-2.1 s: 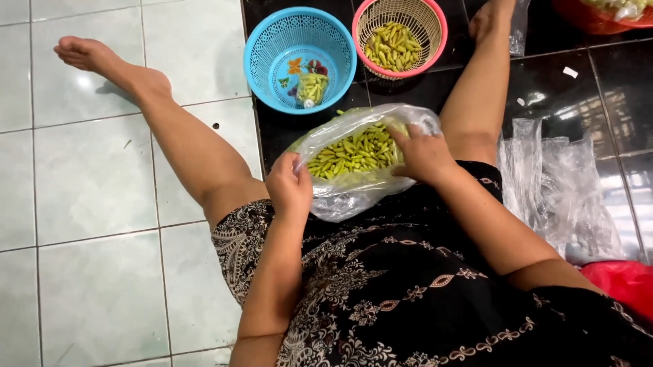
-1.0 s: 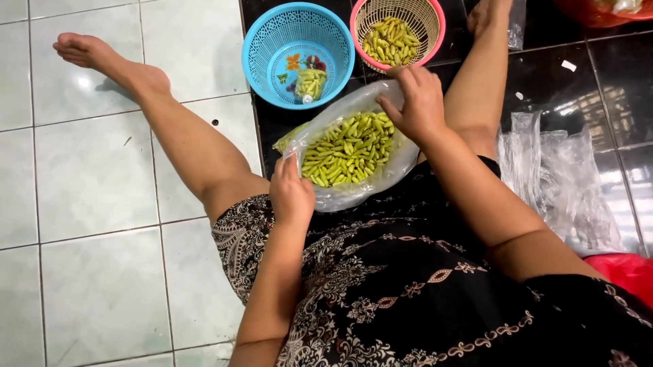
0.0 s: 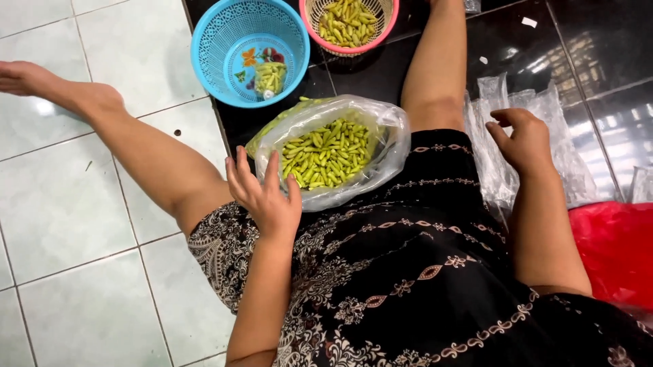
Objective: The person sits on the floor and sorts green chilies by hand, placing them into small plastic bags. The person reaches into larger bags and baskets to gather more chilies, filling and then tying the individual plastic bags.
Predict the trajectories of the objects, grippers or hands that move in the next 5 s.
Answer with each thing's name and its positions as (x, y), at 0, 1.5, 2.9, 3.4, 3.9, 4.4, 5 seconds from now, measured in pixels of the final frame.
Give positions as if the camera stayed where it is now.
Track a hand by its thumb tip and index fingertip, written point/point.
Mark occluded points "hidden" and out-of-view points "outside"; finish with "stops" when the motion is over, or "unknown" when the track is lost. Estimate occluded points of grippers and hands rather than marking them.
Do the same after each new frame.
small clear plastic bag: hidden (478, 128) (309, 167) (302, 171) (322, 176) (313, 172) (326, 179)
left hand: (290, 177)/(279, 152) (338, 189)/(339, 179) (254, 178)/(256, 176) (234, 184)/(223, 189) (318, 183)/(310, 190) (315, 184)/(311, 185) (320, 179)/(315, 175)
right hand: (492, 128)/(495, 116) (471, 151)/(477, 150) (367, 150)/(367, 145) (384, 139)/(389, 134) (338, 204)/(335, 160) (346, 184)/(343, 176) (335, 190)/(333, 177)

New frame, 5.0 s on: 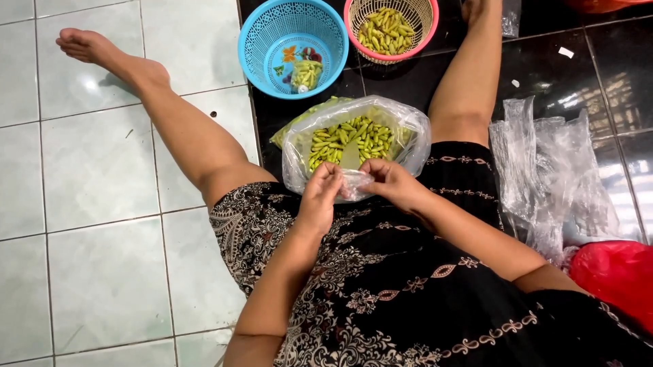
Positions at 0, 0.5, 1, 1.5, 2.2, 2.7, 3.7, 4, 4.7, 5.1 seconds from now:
small clear plastic bag: (353, 175) (345, 166) (347, 167) (340, 157) (300, 158) (309, 158) (333, 176) (338, 173) (351, 153) (351, 150)
left hand: (348, 174)/(343, 170) (343, 173)/(336, 171) (331, 173)/(329, 171) (327, 172)/(333, 160) (282, 170)/(287, 155) (290, 169)/(294, 154) (314, 184)/(322, 172) (318, 184)/(325, 173) (343, 154)/(339, 139) (345, 156)/(340, 140)
right hand: (360, 188)/(360, 176) (355, 179)/(360, 166) (354, 175)/(358, 155) (351, 167)/(347, 154) (344, 157)/(337, 131) (343, 169)/(334, 137) (354, 146)/(355, 139) (350, 97)/(346, 99) (364, 109)/(362, 100) (364, 115)/(365, 111)

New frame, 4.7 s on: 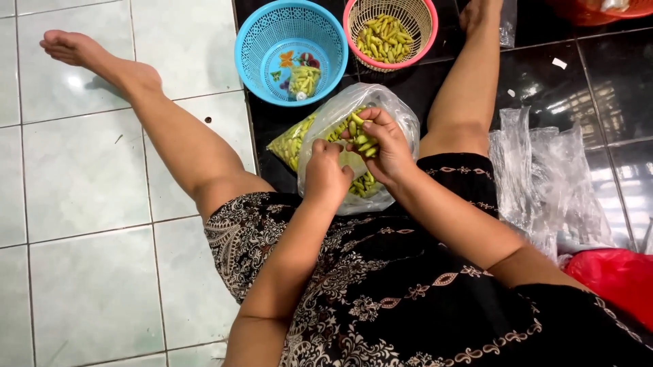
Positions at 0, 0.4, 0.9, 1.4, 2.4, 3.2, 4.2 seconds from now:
small clear plastic bag: (350, 166) (350, 164) (350, 162) (320, 155) (331, 161) (332, 162) (354, 158)
handful of green chilies: (362, 137) (359, 149) (353, 156) hidden hidden hidden hidden
handful of green chilies: hidden hidden hidden hidden hidden (367, 151) (370, 132)
left hand: (342, 167)/(338, 152) (344, 169)/(339, 153) (341, 169)/(339, 154) (310, 167)/(306, 143) (320, 171)/(321, 149) (319, 172)/(320, 150) (349, 168)/(349, 145)
right hand: (365, 123)/(363, 114) (365, 130)/(365, 125) (386, 145)/(350, 147) (350, 182)/(339, 137) (361, 175)/(354, 170) (362, 149)/(360, 138) (382, 120)/(379, 117)

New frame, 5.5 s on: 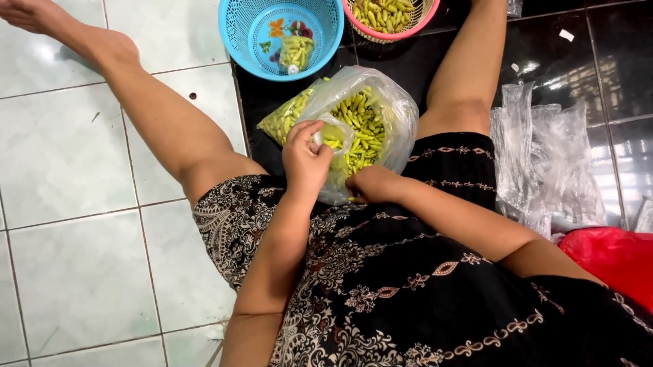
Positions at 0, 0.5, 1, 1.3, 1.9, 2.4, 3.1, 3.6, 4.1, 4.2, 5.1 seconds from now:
small clear plastic bag: (334, 138) (317, 138) (293, 132) (290, 129) (291, 131) (292, 135) (297, 138) (310, 137) (317, 136) (320, 137) (337, 144)
handful of green chilies: hidden hidden hidden hidden hidden hidden (345, 135) (352, 132) (358, 128) (362, 128) (355, 100)
left hand: (322, 147)/(321, 122) (303, 149)/(302, 123) (280, 146)/(277, 117) (278, 142)/(274, 115) (278, 144)/(273, 117) (281, 147)/(277, 120) (285, 151)/(284, 124) (299, 150)/(298, 120) (306, 149)/(308, 121) (309, 150)/(311, 122) (330, 153)/(331, 128)
right hand: (358, 200)/(358, 193) (358, 196)/(356, 193) (321, 162)/(311, 114) (316, 168)/(305, 124) (319, 168)/(307, 136) (320, 171)/(312, 139) (343, 145)/(342, 126) (362, 103)/(338, 118) (371, 99)/(351, 112) (376, 98)/(355, 112) (369, 104)/(348, 110)

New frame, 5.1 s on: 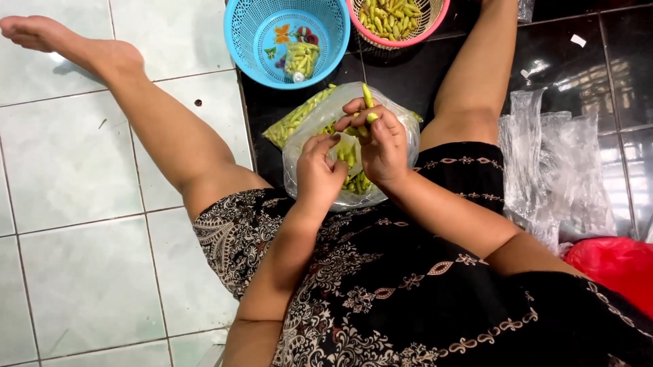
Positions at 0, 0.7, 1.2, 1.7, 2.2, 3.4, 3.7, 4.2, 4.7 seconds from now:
small clear plastic bag: (346, 156) (340, 151) (310, 151) (311, 144) (311, 144) (342, 161) (340, 159) (339, 157) (331, 148)
left hand: (338, 166)/(339, 140) (330, 163)/(334, 138) (294, 159)/(296, 131) (292, 158)/(297, 129) (304, 154)/(295, 131) (333, 169)/(333, 144) (331, 169)/(332, 144) (328, 167)/(330, 144) (329, 155)/(323, 150)
right hand: (379, 120)/(357, 124) (402, 142)/(349, 100) (347, 149)/(341, 137) (356, 184)/(336, 157) (356, 172)/(346, 156) (381, 124)/(362, 118) (391, 134)/(355, 136) (356, 138)/(341, 124) (334, 133)/(330, 122)

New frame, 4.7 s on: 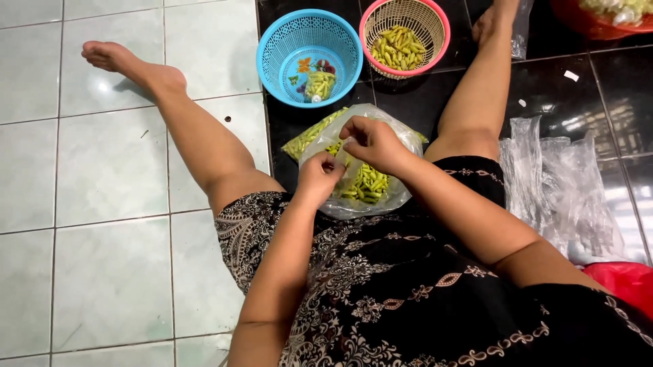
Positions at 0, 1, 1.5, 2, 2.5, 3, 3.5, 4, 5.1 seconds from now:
small clear plastic bag: (345, 163) (344, 158) (339, 151) (341, 151) (338, 155) (342, 164) (354, 150) (352, 160) (372, 111)
left hand: (343, 170)/(337, 166) (333, 130)/(324, 129) (325, 137)/(320, 135) (322, 132)/(312, 132) (316, 128)/(309, 131) (339, 128)/(330, 132) (299, 127)/(294, 131) (358, 190)/(331, 123) (366, 164)/(376, 149)
right hand: (348, 148)/(345, 138) (352, 132)/(357, 130) (357, 120)/(358, 119) (364, 115)/(364, 106) (354, 142)/(363, 140) (335, 160)/(330, 120) (356, 114)/(342, 120) (342, 133)/(322, 144) (370, 190)/(311, 204)

